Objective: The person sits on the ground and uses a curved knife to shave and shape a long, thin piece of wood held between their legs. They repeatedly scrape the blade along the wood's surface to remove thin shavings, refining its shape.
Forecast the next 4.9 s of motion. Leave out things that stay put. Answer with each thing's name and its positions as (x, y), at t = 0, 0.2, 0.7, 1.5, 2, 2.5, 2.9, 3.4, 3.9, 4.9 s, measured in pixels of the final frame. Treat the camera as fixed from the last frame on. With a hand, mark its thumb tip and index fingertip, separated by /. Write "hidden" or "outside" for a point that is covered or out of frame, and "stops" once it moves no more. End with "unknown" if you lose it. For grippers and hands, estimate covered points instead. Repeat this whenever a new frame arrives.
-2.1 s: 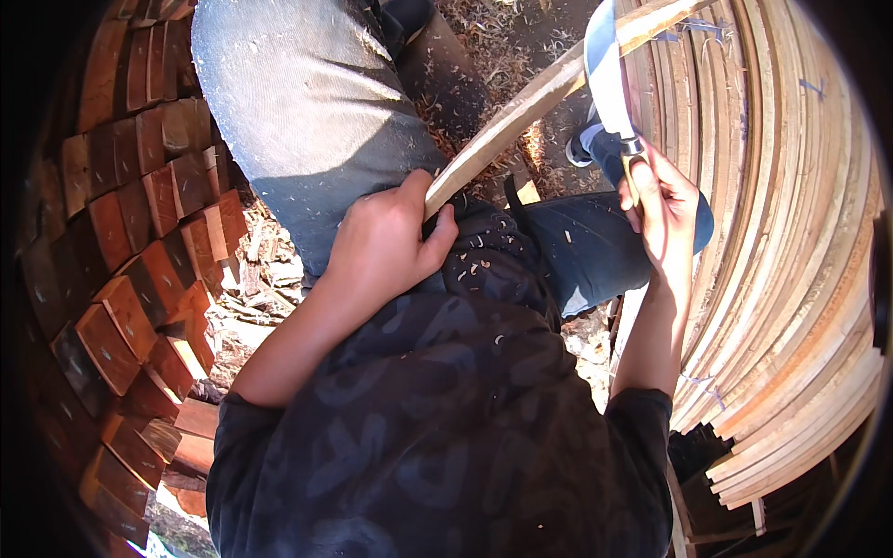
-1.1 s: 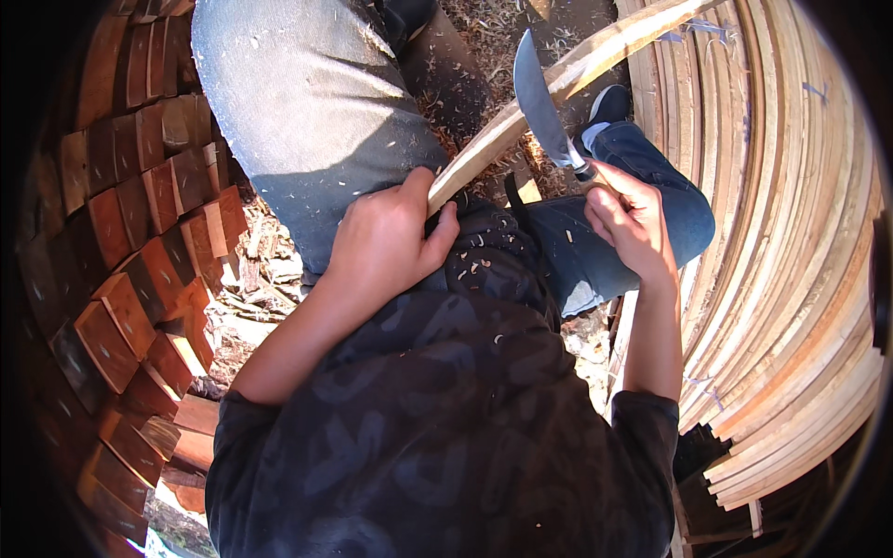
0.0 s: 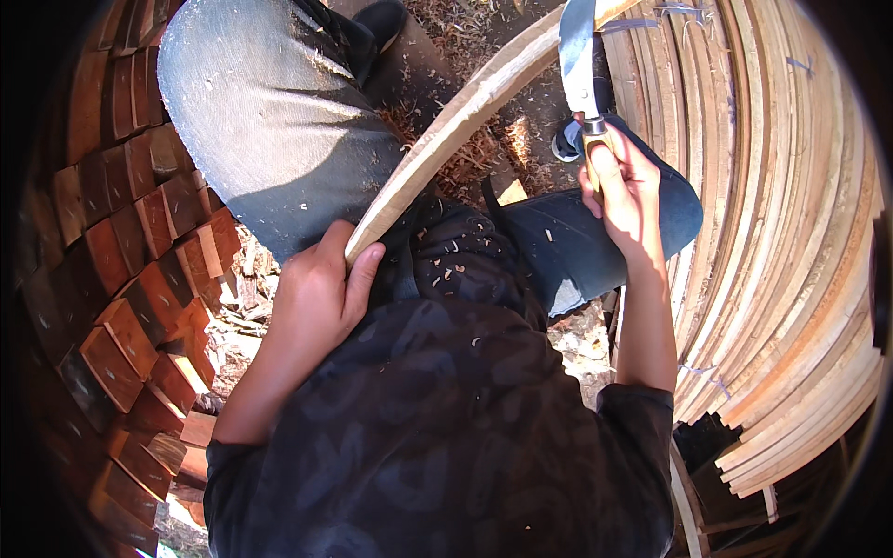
curved knife with wooden handle: (583, 95) (637, 46) (496, 112) (508, 109) (564, 67) (589, 52) (511, 103) (582, 73) (621, 58) (649, 58)
long thin wooden stick: (491, 86) (446, 78) (455, 90) (463, 87) (476, 78) (477, 75) stops
left hand: (377, 249)/(355, 247) (326, 253)/(311, 252) (341, 248)/(316, 249) (346, 244)/(321, 251) stops
right hand: (607, 140)/(594, 116) (611, 121)/(591, 90) (563, 154)/(553, 120) (559, 158)/(547, 123) (599, 114)/(588, 83) (601, 118)/(587, 90) (567, 142)/(559, 108) (612, 121)/(605, 92) (614, 118)/(598, 90) (625, 111)/(602, 91)

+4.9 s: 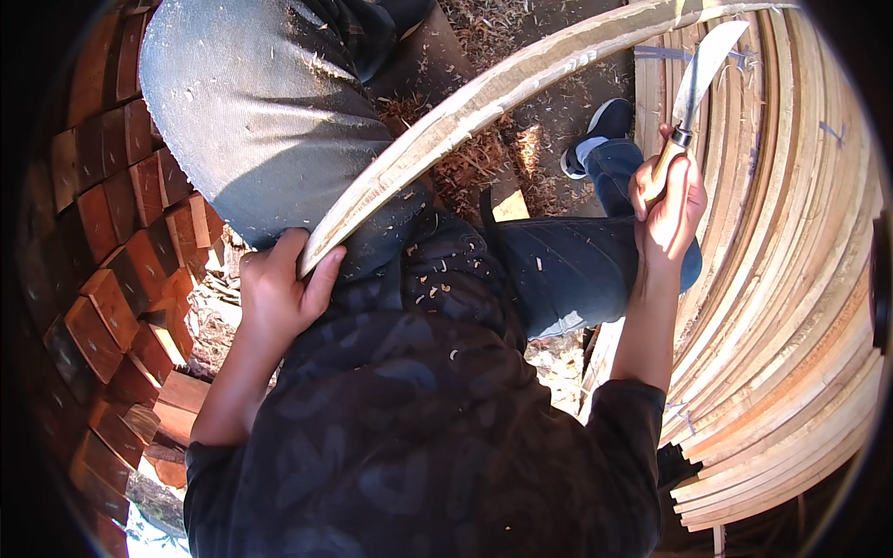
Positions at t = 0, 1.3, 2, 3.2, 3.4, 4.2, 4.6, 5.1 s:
curved knife with wooden handle: (687, 109) (607, 110) (620, 108) (677, 102) (599, 108) (604, 111) (625, 109) (590, 114)
right hand: (647, 160)/(627, 131) (622, 165)/(602, 144) (653, 161)/(635, 132) (656, 152)/(617, 132) (637, 158)/(606, 137) (640, 157)/(587, 160) (661, 160)/(622, 142) (637, 160)/(598, 142)

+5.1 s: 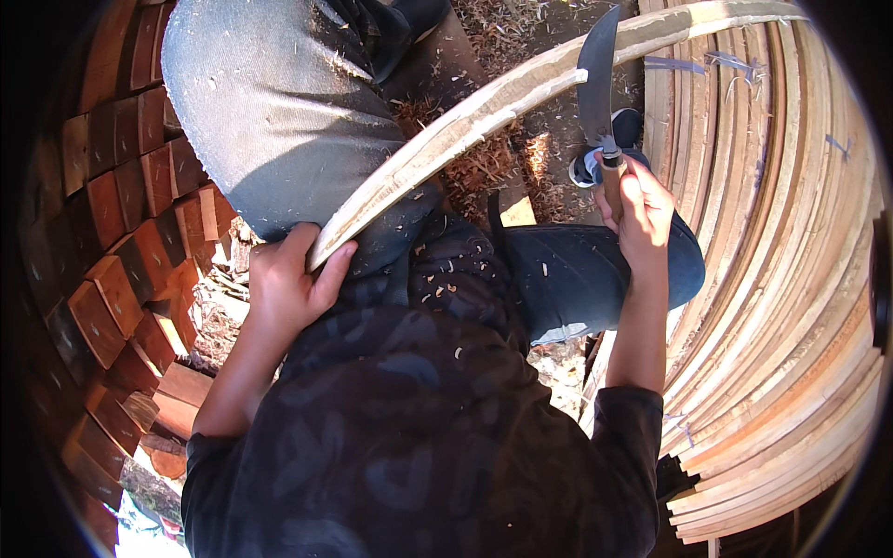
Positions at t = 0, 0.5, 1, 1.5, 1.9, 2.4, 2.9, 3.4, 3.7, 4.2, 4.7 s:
curved knife with wooden handle: (599, 123) (519, 164) (604, 111) (516, 149) (672, 117) (675, 110) (652, 111) (617, 107) (610, 115) (593, 121) (513, 158)
right hand: (643, 170)/(606, 151) (617, 176)/(594, 164) (641, 163)/(609, 142) (618, 179)/(586, 157) (678, 176)/(645, 144) (662, 169)/(627, 140) (668, 169)/(632, 141) (653, 167)/(611, 146) (655, 163)/(616, 142) (631, 169)/(597, 156) (605, 179)/(575, 160)

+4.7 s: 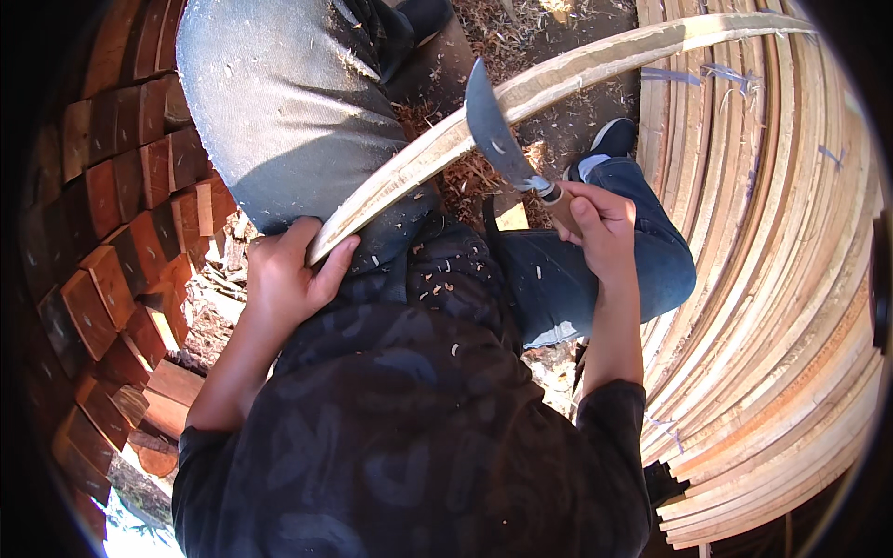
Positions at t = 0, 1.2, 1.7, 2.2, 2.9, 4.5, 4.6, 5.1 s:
curved knife with wooden handle: (511, 162) (591, 127) (595, 147) (542, 134) (570, 114) (630, 90) (626, 90) (623, 95)
long thin wooden stick: (519, 95) (522, 94) (545, 86) (543, 82) (530, 94) (524, 92) (525, 91) (507, 102)
right hand: (600, 184)/(571, 165) (624, 169)/(570, 174) (594, 193)/(551, 214) (542, 186)/(559, 181) (578, 161)/(598, 178) (633, 139)/(644, 160) (624, 143)/(636, 163) (617, 137)/(631, 156)

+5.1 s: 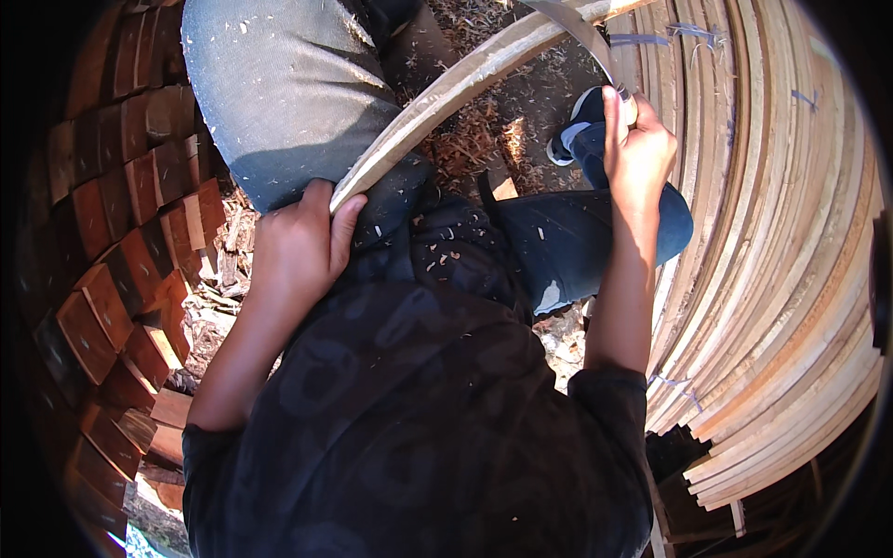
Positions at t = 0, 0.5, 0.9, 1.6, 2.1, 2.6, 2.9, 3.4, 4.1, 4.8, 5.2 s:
curved knife with wooden handle: (597, 50) (577, 51) (575, 66) (557, 69) (598, 61) (609, 61) (567, 67) (574, 66) (555, 75) (605, 53) (603, 48)
long thin wooden stick: (491, 63) (486, 64) (501, 63) (506, 58) (506, 57) (491, 64) (481, 69) (467, 75) (506, 48) (499, 52) (485, 62)
right hand: (598, 88)/(614, 107) (578, 92)/(598, 115) (574, 107)/(596, 130) (564, 112)/(591, 132) (589, 103)/(603, 128) (606, 101)/(613, 127) (561, 114)/(583, 134) (570, 107)/(594, 128) (560, 119)/(585, 139) (603, 101)/(616, 125) (604, 87)/(617, 114)

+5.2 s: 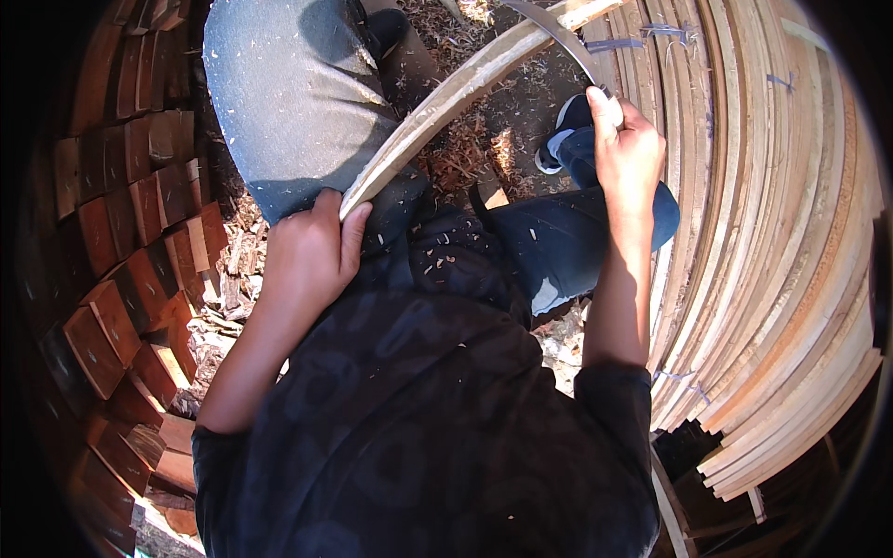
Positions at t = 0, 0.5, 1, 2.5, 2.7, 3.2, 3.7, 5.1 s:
curved knife with wooden handle: (580, 56) (465, 105) (450, 112) (516, 124) (520, 123) (514, 123) (486, 88) (498, 83)
long thin wooden stick: (474, 77) (495, 63) hidden (584, 31) (566, 32) (525, 24) (472, 42) (462, 54)
left hand: (365, 209)/(334, 219) (327, 257)/(298, 253) outside (336, 269)/(291, 253) (339, 256)/(298, 248) (332, 232)/(307, 243) (329, 210)/(305, 229) (332, 206)/(308, 234)
right hand: (583, 92)/(599, 117) (440, 152)/(449, 183) (428, 155)/(435, 174) (491, 156)/(485, 162) (516, 150)/(503, 172) (514, 162)/(501, 174) (505, 123)/(526, 136) (516, 114)/(543, 132)

